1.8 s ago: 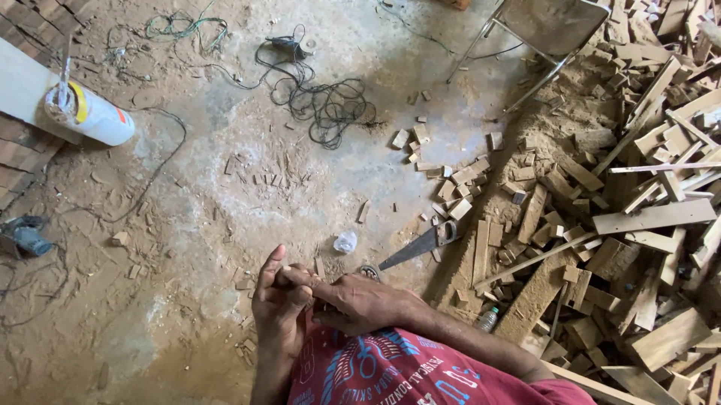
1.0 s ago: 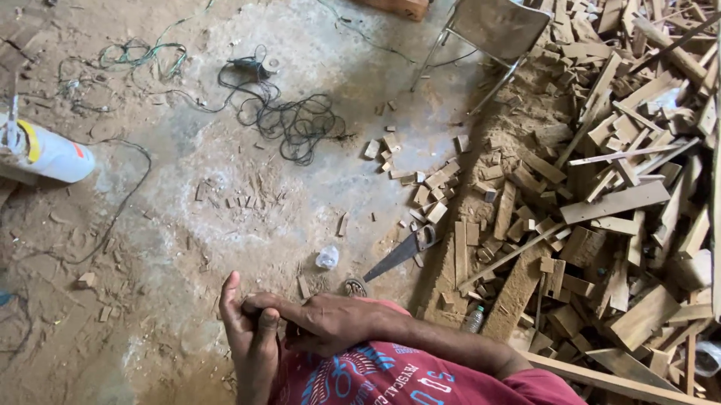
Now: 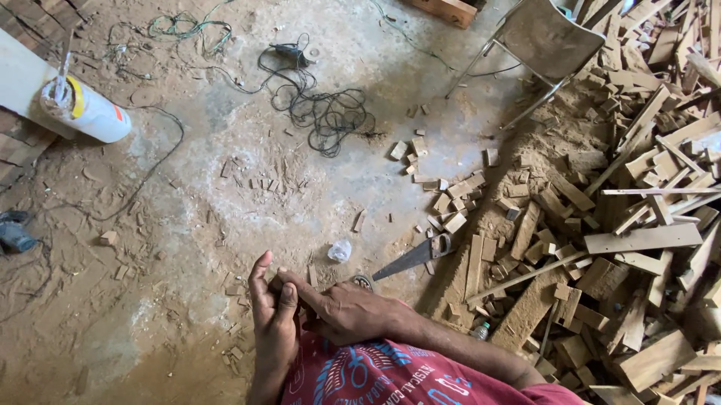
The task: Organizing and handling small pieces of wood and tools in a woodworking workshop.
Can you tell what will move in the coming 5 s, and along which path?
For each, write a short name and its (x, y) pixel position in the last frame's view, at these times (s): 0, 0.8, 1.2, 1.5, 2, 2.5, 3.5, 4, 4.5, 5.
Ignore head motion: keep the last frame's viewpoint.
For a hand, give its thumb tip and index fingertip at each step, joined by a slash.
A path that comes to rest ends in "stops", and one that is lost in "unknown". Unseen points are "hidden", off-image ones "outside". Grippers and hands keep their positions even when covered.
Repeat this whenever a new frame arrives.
left hand: (290, 283)/(269, 255) (293, 278)/(276, 252) (292, 277)/(270, 251) (289, 277)/(273, 252) (292, 283)/(265, 255) (295, 292)/(270, 257) (299, 299)/(264, 259) (294, 298)/(262, 264) (274, 294)/(268, 280) (301, 292)/(270, 257)
right hand: (312, 329)/(289, 266) (312, 326)/(289, 263) (314, 321)/(291, 261) (313, 322)/(286, 263) (316, 324)/(290, 264) (309, 332)/(284, 268) (314, 334)/(282, 280) (317, 318)/(291, 263) (317, 321)/(294, 258) (318, 322)/(294, 266)

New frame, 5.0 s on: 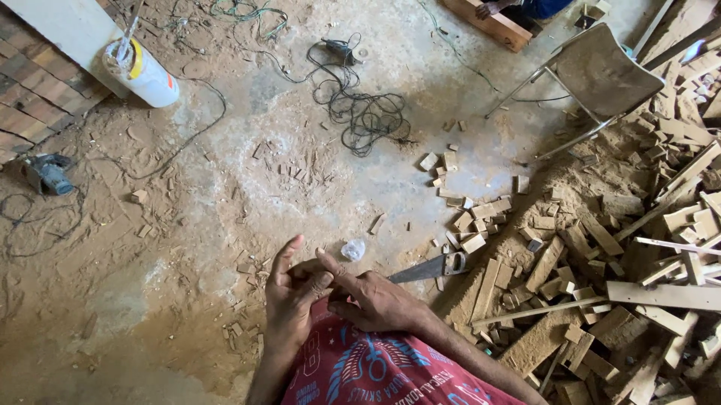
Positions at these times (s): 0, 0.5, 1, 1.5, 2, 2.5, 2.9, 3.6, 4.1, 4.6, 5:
left hand: (325, 276)/(300, 237) (324, 280)/(307, 244) (320, 280)/(304, 250) (320, 284)/(303, 247) (322, 280)/(305, 246) (298, 279)/(294, 249) (321, 267)/(310, 246) (351, 269)/(324, 228) (337, 273)/(313, 246) (335, 275)/(316, 255) (334, 284)/(316, 249)
right hand: (336, 309)/(324, 250) (335, 310)/(314, 259) (334, 315)/(314, 259) (332, 315)/(314, 263) (337, 303)/(314, 257) (400, 294)/(346, 232) (443, 277)/(363, 228) (408, 278)/(350, 236) (364, 308)/(333, 251) (357, 311)/(332, 257) (356, 314)/(326, 260)

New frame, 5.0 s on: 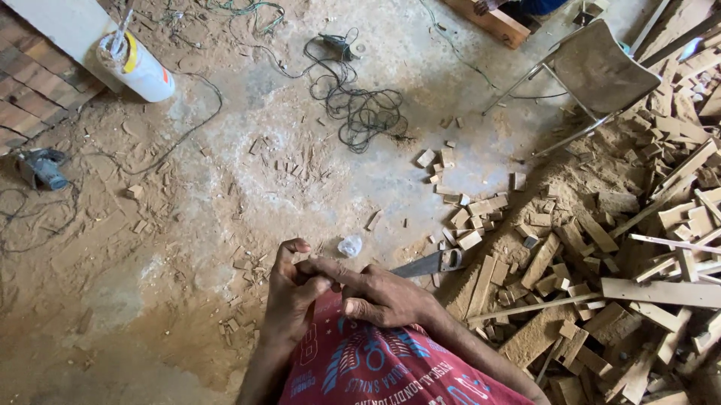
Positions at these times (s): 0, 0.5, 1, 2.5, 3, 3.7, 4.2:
left hand: (326, 281)/(308, 247) (324, 274)/(312, 241) (312, 270)/(306, 245) (333, 232)/(327, 207) (327, 240)/(306, 208) (326, 241)/(312, 215) (326, 253)/(305, 222)
right hand: (346, 312)/(317, 258) (341, 306)/(322, 249) (341, 298)/(328, 237) (340, 272)/(332, 237) (345, 276)/(331, 220) (342, 281)/(330, 235) (336, 295)/(326, 247)

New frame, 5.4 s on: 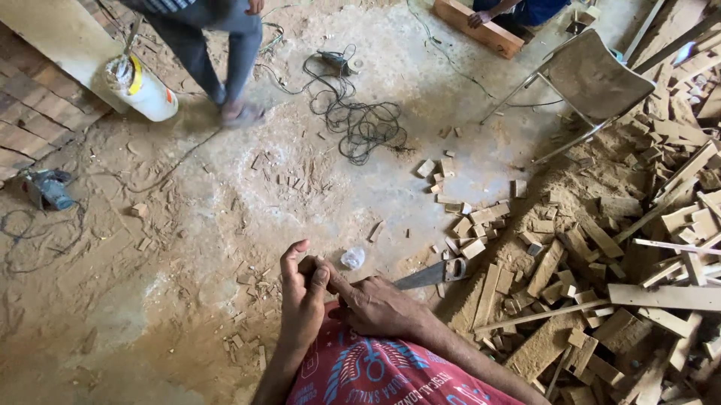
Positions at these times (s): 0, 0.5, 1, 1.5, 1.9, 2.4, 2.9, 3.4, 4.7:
left hand: (324, 268)/(307, 242) (325, 267)/(299, 238) (320, 269)/(305, 246) (321, 274)/(303, 242) (321, 281)/(300, 246) (323, 291)/(301, 252) (321, 293)/(303, 259) (316, 291)/(301, 257) (303, 283)/(295, 255)
right hand: (340, 315)/(325, 259) (341, 314)/(326, 256) (340, 318)/(326, 260) (337, 313)/(324, 255) (340, 316)/(323, 259) (345, 316)/(317, 270) (344, 317)/(315, 271) (336, 314)/(311, 269) (329, 313)/(320, 255)

